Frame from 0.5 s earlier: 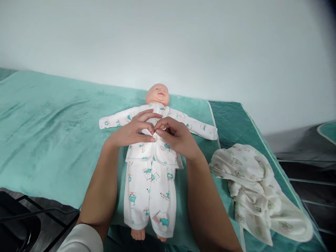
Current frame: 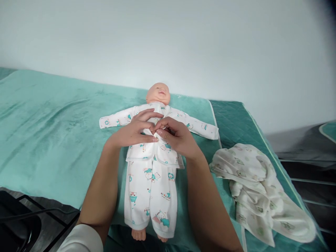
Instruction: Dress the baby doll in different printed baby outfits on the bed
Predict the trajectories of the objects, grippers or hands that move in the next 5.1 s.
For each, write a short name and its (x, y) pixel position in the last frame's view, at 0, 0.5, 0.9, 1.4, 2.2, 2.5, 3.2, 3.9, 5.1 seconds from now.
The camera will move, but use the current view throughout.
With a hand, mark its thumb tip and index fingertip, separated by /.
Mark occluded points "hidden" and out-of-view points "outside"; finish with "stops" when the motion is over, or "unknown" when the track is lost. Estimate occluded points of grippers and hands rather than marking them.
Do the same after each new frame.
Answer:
white baby shirt with teal print: (156, 132) (181, 134) (179, 140) (184, 138) (128, 136) (126, 138) (129, 136) (133, 137) (182, 141)
left hand: (159, 141)/(155, 139) (122, 113)/(119, 111) (140, 111)/(138, 105) (134, 112)/(136, 108) (125, 112)/(128, 108) (125, 112)/(128, 111) (121, 111)/(125, 110) (122, 115)/(125, 107) (179, 118)/(181, 118)
right hand: (156, 129)/(156, 133) (192, 115)/(191, 117) (175, 116)/(171, 110) (187, 115)/(179, 112) (161, 110)/(158, 105) (133, 115)/(133, 116) (139, 116)/(136, 112) (145, 110)/(142, 106) (188, 117)/(184, 113)

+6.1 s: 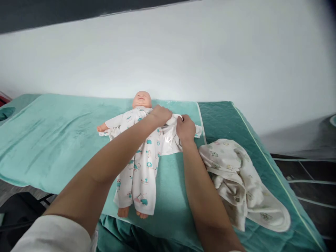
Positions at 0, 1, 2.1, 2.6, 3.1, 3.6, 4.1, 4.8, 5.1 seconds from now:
baby doll: (140, 137) (121, 142) stops
white baby pants with teal print: (138, 168) (137, 160) (138, 165) (138, 171) (138, 172) (138, 160) (139, 167) (136, 171) (137, 173)
left hand: (163, 119)/(167, 117) (136, 116)/(138, 113) (130, 127)/(127, 128) (126, 149)/(124, 149) (124, 147)/(122, 147) (128, 137)/(127, 138) (126, 154)/(124, 156) (128, 173)/(124, 166) (129, 205)/(126, 163)
right hand: (180, 118)/(178, 119) (152, 122)/(153, 115) (146, 143)/(152, 141) (151, 140)/(155, 144) (143, 154)/(153, 152) (146, 143)/(154, 143) (147, 155)/(152, 155) (141, 165)/(150, 163) (135, 194)/(145, 164)

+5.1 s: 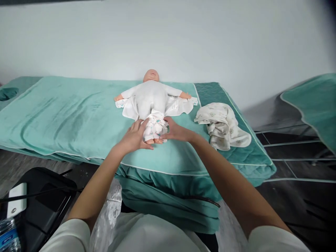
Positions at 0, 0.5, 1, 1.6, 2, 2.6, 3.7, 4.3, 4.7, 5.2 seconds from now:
baby doll: (151, 98) (151, 98) (151, 98) (151, 98) (151, 98) hidden (150, 97) (121, 92) (104, 90) (102, 92)
white baby shirt with teal print: (173, 106) (173, 106) (173, 106) (173, 106) (173, 106) (173, 106) (173, 106) (173, 106) (173, 106) (155, 109)
white baby pants with teal print: (155, 128) (157, 133) (158, 130) (160, 118) (149, 121) (165, 125) (141, 145) stops
left hand: (153, 147)/(148, 118) (148, 145)/(150, 131) (129, 138)/(138, 129) (119, 130)/(130, 115) (132, 115)/(129, 95) (130, 87)/(120, 100) (148, 107)/(146, 106) (114, 95)/(118, 97) (97, 96)/(100, 100) (111, 110)/(108, 110)
right hand: (158, 137)/(160, 121) (161, 143)/(165, 135) (166, 125)/(187, 127) unknown

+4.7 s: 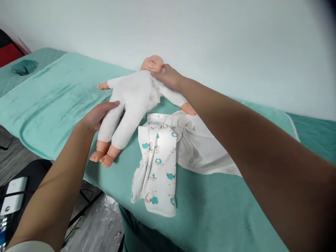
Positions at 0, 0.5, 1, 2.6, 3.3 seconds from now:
white baby shirt with teal print: (202, 146) (209, 144) hidden outside outside
white baby pants with teal print: (156, 165) (156, 165) (199, 168) outside outside
left hand: (122, 103)/(125, 106) (140, 139)/(133, 133) (258, 209)/(295, 198) (7, 220)/outside (74, 211)/(75, 197)
right hand: (150, 73)/(154, 68) (203, 110)/(208, 117) unknown

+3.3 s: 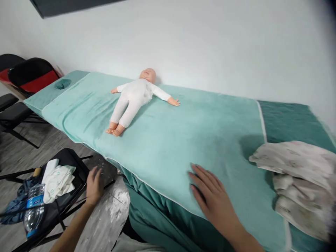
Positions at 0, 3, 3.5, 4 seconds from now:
cream printed baby shirt: (303, 200) (212, 154) stops
cream printed baby pants: (291, 160) (320, 146) (273, 148) (333, 172)
left hand: (96, 177)/(97, 168) (197, 127)/(203, 127) (187, 124)/(200, 125) (186, 124)/(198, 123)
right hand: (197, 186)/(192, 174) (315, 138)/(302, 121) (260, 148)/(263, 138) (321, 170)/(322, 151)

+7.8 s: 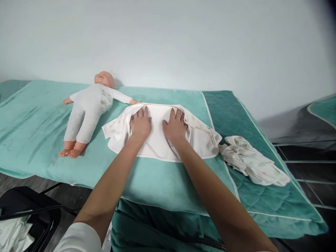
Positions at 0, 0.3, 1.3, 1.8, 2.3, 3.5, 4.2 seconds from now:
baby doll: (92, 104) (92, 104) (92, 104) (96, 105) (136, 98) (163, 126) (165, 126)
cream printed baby shirt: (160, 133) (160, 128) (158, 132) (158, 132) (158, 132) (139, 139) (139, 136)
left hand: (150, 118)/(146, 107) (150, 114)/(145, 106) (91, 131)/(91, 122) (80, 106)/(90, 112) (117, 102)/(123, 99) (135, 122)/(136, 122) (120, 119)/(121, 118)
right hand: (166, 120)/(173, 110) (165, 116)/(170, 109) (134, 135)/(134, 123) (104, 85)/(112, 85) (145, 62)/(152, 63) (132, 114)/(131, 110) (130, 115)/(135, 113)

